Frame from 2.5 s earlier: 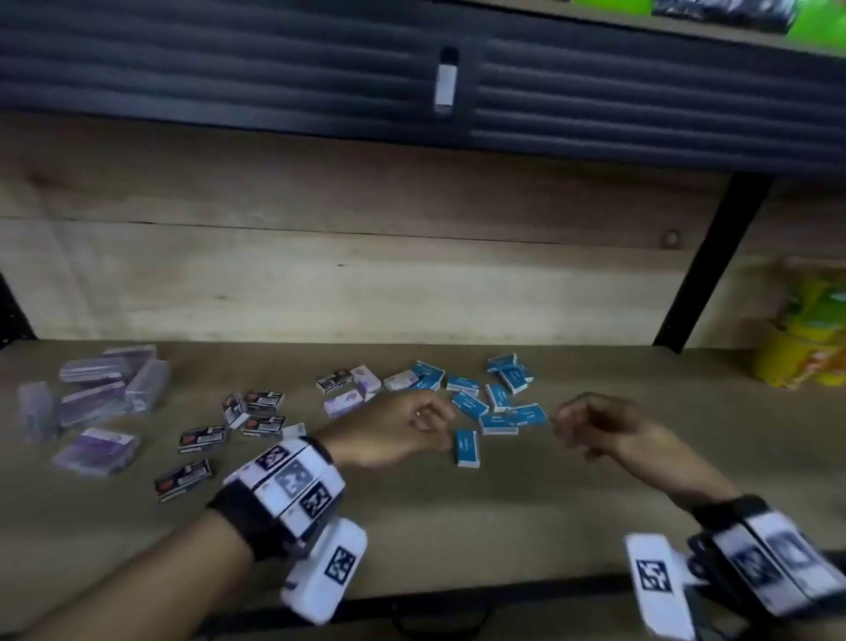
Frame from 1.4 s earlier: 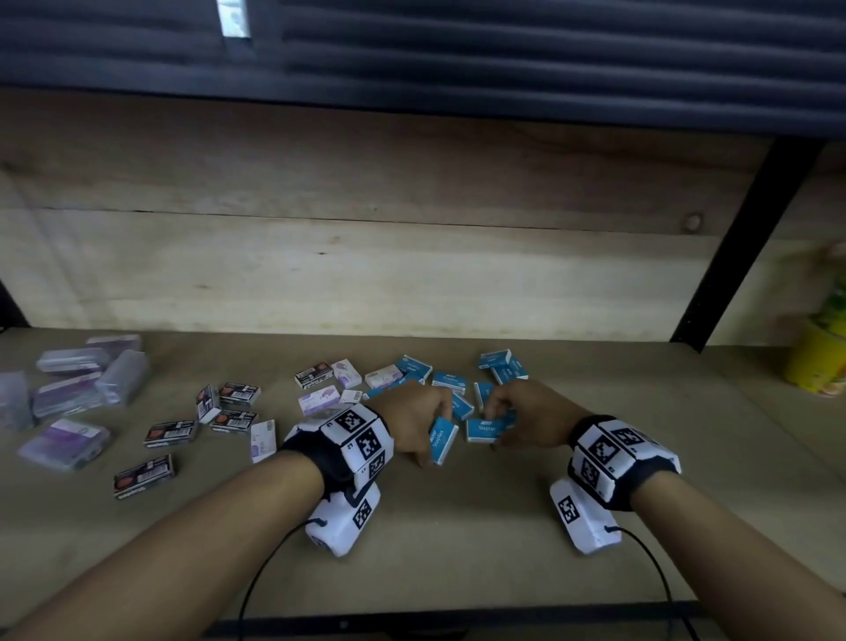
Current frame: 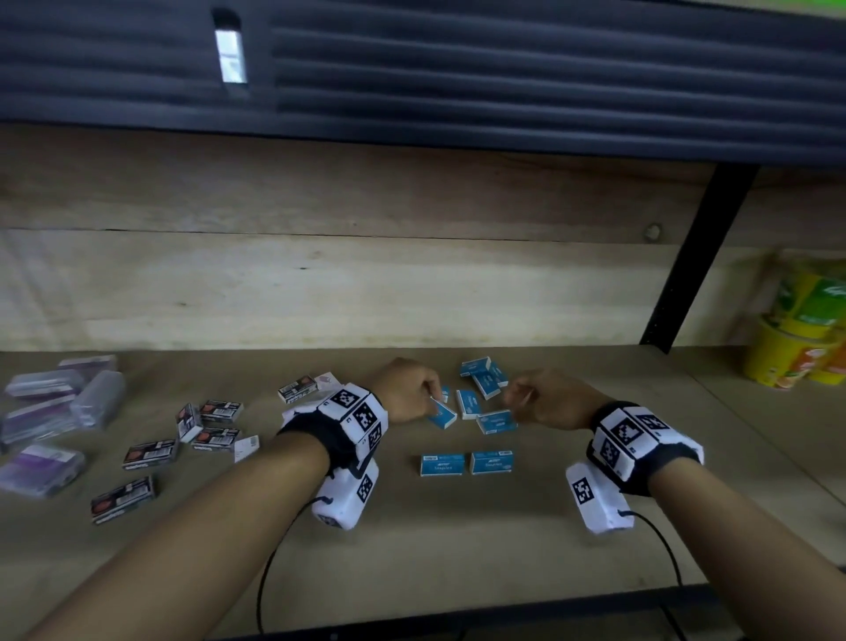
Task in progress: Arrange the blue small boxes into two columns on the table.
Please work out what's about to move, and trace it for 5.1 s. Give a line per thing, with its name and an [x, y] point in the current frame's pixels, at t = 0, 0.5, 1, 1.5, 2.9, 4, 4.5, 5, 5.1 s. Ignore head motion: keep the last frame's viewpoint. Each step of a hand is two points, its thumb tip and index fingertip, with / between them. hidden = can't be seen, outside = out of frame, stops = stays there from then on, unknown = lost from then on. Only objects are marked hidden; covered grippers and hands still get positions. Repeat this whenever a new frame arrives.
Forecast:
small blue box: [442, 414] [440, 415] [441, 423] [439, 428] [441, 432] [434, 437] stops
left hand: [433, 403]/[441, 400] [423, 416]/[442, 399] [421, 420]/[439, 407] [423, 421]/[432, 412] [437, 436]/[446, 421] [415, 392]/[434, 380] [426, 399]/[427, 385] [427, 412]/[437, 396] [429, 415]/[437, 399]
right hand: [512, 413]/[505, 403] [508, 431]/[498, 413] [510, 437]/[499, 415] [510, 434]/[500, 422] [495, 439]/[483, 425] [470, 406]/[463, 383] [470, 418]/[466, 390] [481, 409]/[473, 393] [481, 408]/[473, 395]

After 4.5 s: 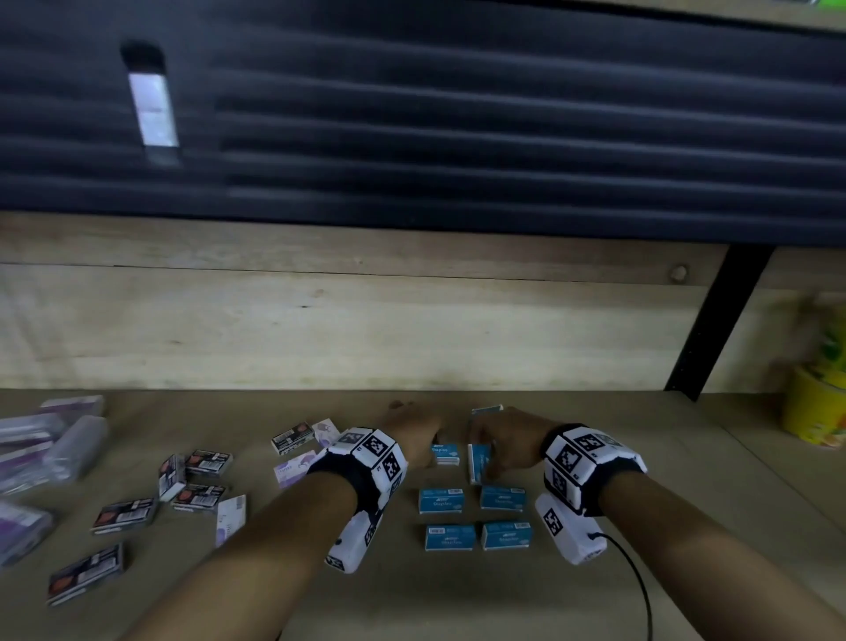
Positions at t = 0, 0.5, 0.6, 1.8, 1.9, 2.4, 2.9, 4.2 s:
small blue box: [446, 453] [445, 463] [445, 465] [439, 470] stops
small blue box: hidden hidden hidden hidden [396, 451] [411, 434] [405, 446] [433, 445]
small blue box: [499, 437] [499, 437] [499, 437] [499, 437] [499, 437] [494, 437] [484, 442] [483, 447]
left hand: [433, 454]/[434, 436] [434, 469]/[444, 451] [435, 474]/[445, 454] [433, 438]/[441, 440] [421, 424]/[433, 429] [401, 445]/[416, 416] [395, 468]/[409, 435] [413, 447]/[437, 435]
right hand: [481, 479]/[476, 444] [494, 469]/[485, 450] [493, 468]/[484, 452] [510, 425]/[503, 420] [514, 416]/[511, 409] [492, 447]/[513, 443] [500, 446]/[496, 436] [502, 449]/[487, 439]

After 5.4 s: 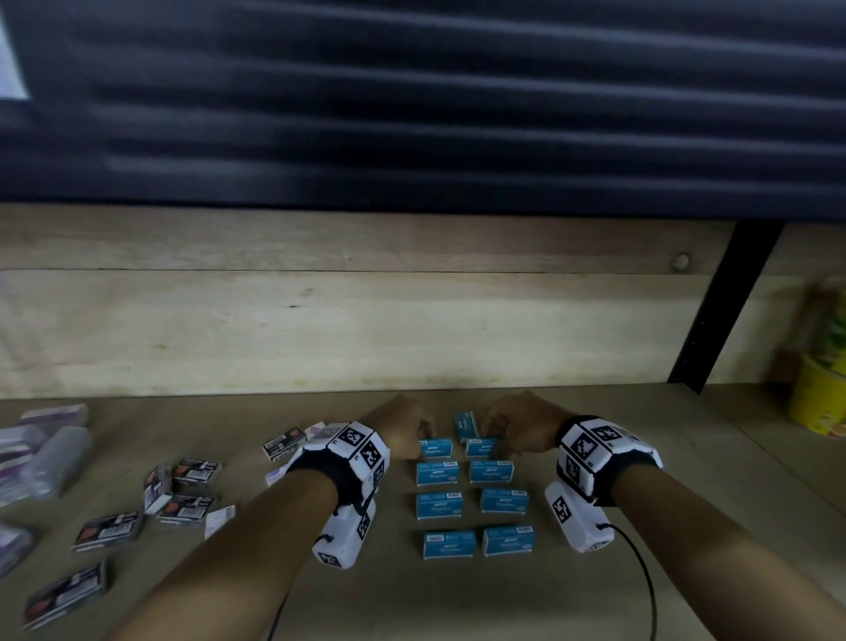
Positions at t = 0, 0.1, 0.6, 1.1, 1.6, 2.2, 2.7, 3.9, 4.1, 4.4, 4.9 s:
small blue box: hidden hidden [405, 429] [409, 427] [419, 422] [433, 429] [428, 431] [429, 445] stops
small blue box: [467, 426] [467, 426] [463, 418] [469, 413] [479, 421] [481, 429] stops
small blue box: [512, 428] [512, 428] [512, 428] [512, 428] [512, 428] [512, 428] [503, 418] [481, 412] stops
left hand: [424, 452]/[433, 438] [424, 455]/[432, 436] [389, 430]/[409, 418] [394, 417]/[414, 407] [412, 408]/[419, 408] [425, 426]/[438, 417] [423, 420]/[429, 415] [382, 444]/[396, 416] [372, 459]/[392, 440] [361, 493]/[388, 472] [353, 498]/[379, 480]
right hand: [501, 449]/[484, 441] [503, 449]/[491, 442] [460, 421]/[468, 408] [465, 431]/[459, 407] [484, 425]/[485, 410] [499, 429]/[491, 421] [509, 428]/[500, 396] [499, 408]/[486, 411] [493, 414]/[483, 407] [489, 415]/[478, 407] [485, 413]/[476, 406]

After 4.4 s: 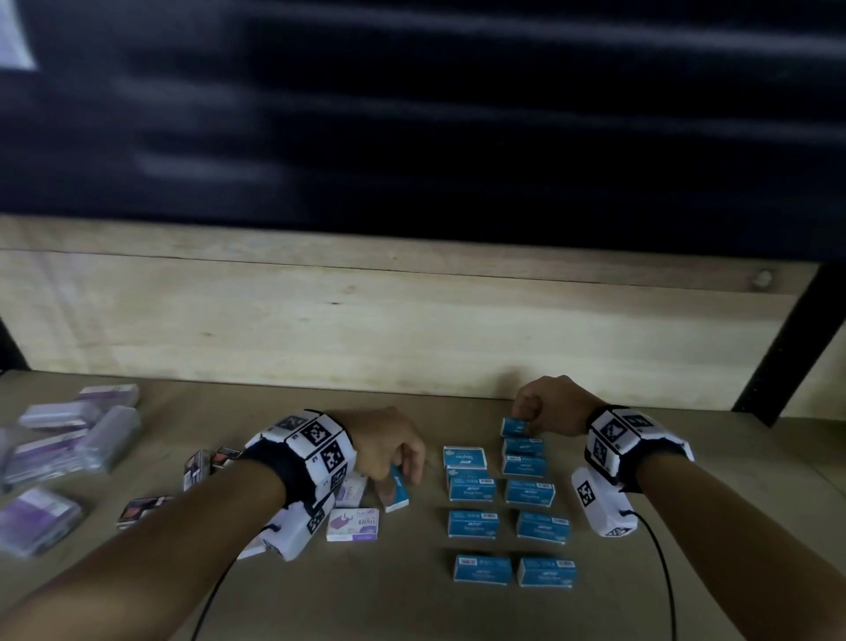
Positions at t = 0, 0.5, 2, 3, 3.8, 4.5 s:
small blue box: [395, 488] [394, 484] [452, 437] [461, 432] [468, 426] [468, 426]
left hand: [391, 502]/[420, 482] [383, 506]/[411, 491] [457, 423]/[469, 423] [449, 425]/[461, 425] [442, 462]/[468, 448] [443, 440]/[461, 435]
right hand: [530, 432]/[518, 421] [525, 429]/[516, 420] [530, 420]/[516, 418] [531, 418]/[525, 415] [535, 442]/[530, 436] [535, 437]/[530, 432]

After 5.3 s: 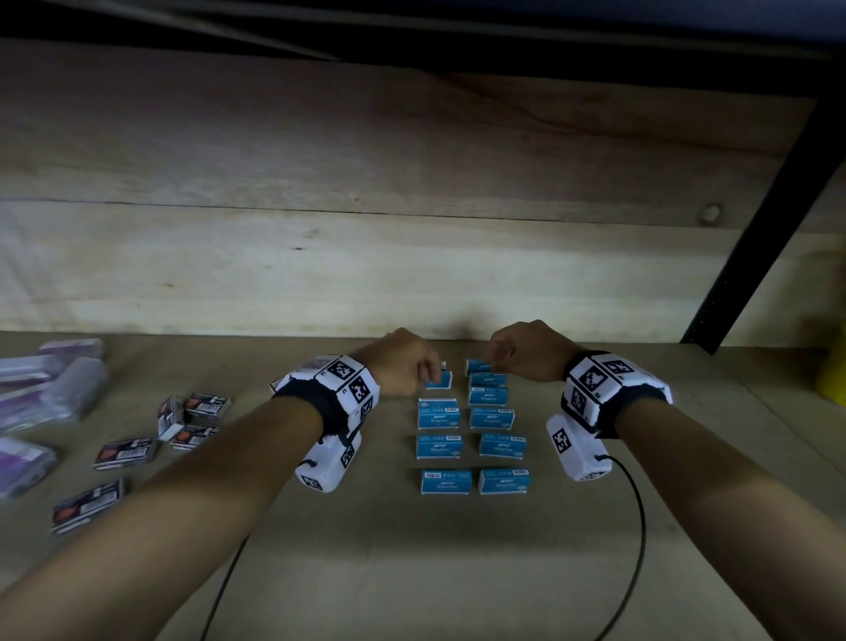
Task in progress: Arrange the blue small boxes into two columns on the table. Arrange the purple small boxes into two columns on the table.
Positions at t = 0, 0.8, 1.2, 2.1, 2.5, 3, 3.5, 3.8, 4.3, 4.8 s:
small purple and white box: [320, 462] [320, 462] [320, 462] [320, 462] [320, 462] [309, 462] [311, 464] [314, 466] [327, 496] [334, 488]
small purple and white box: hidden hidden hidden hidden [280, 429] [289, 419] [292, 425] [287, 450] [276, 489] [276, 473]
left hand: [413, 379]/[436, 381] [416, 416]/[436, 401] [422, 389]/[432, 385] [387, 376]/[401, 376] [303, 415]/[323, 411] [287, 430]/[305, 403] [284, 432]/[304, 408] [268, 446]/[301, 432] [251, 474]/[297, 472] [258, 477]/[302, 460]
right hand: [492, 365]/[489, 362] [493, 371]/[491, 369] [493, 372]/[491, 371] [472, 368]/[469, 370] [380, 402]/[369, 404] [334, 454]/[323, 440] [324, 474]/[322, 452] [326, 477]/[318, 452] [332, 518]/[334, 479] [339, 500]/[336, 483]

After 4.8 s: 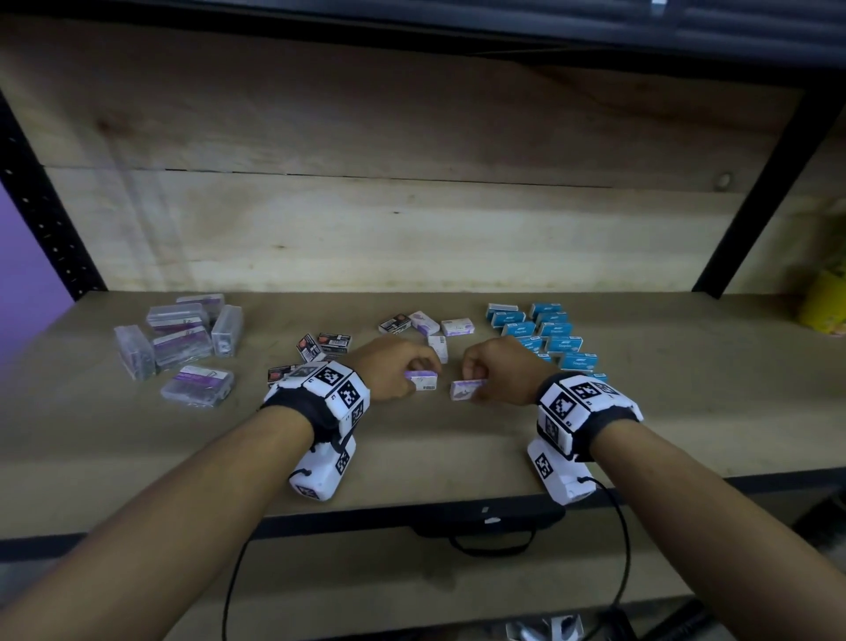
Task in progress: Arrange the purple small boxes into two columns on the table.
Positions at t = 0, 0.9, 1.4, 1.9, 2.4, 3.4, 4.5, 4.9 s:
small purple and white box: hidden hidden hidden hidden [372, 380] [401, 364] [426, 376] [421, 375]
small purple and white box: [438, 346] [438, 346] [438, 346] [438, 346] [436, 349] [441, 360] [459, 373] [465, 371]
left hand: [409, 383]/[438, 371] [415, 403]/[436, 385] [416, 401]/[434, 386] [405, 394]/[416, 370] [361, 392]/[384, 367] [396, 367]/[402, 353] [420, 383]/[426, 371] [421, 374]/[426, 358]
right hand: [472, 397]/[468, 385] [478, 392]/[469, 384] [469, 398]/[464, 384] [459, 391]/[450, 370] [434, 358]/[426, 339] [458, 372]/[431, 337] [474, 376]/[459, 365] [479, 350]/[461, 344]

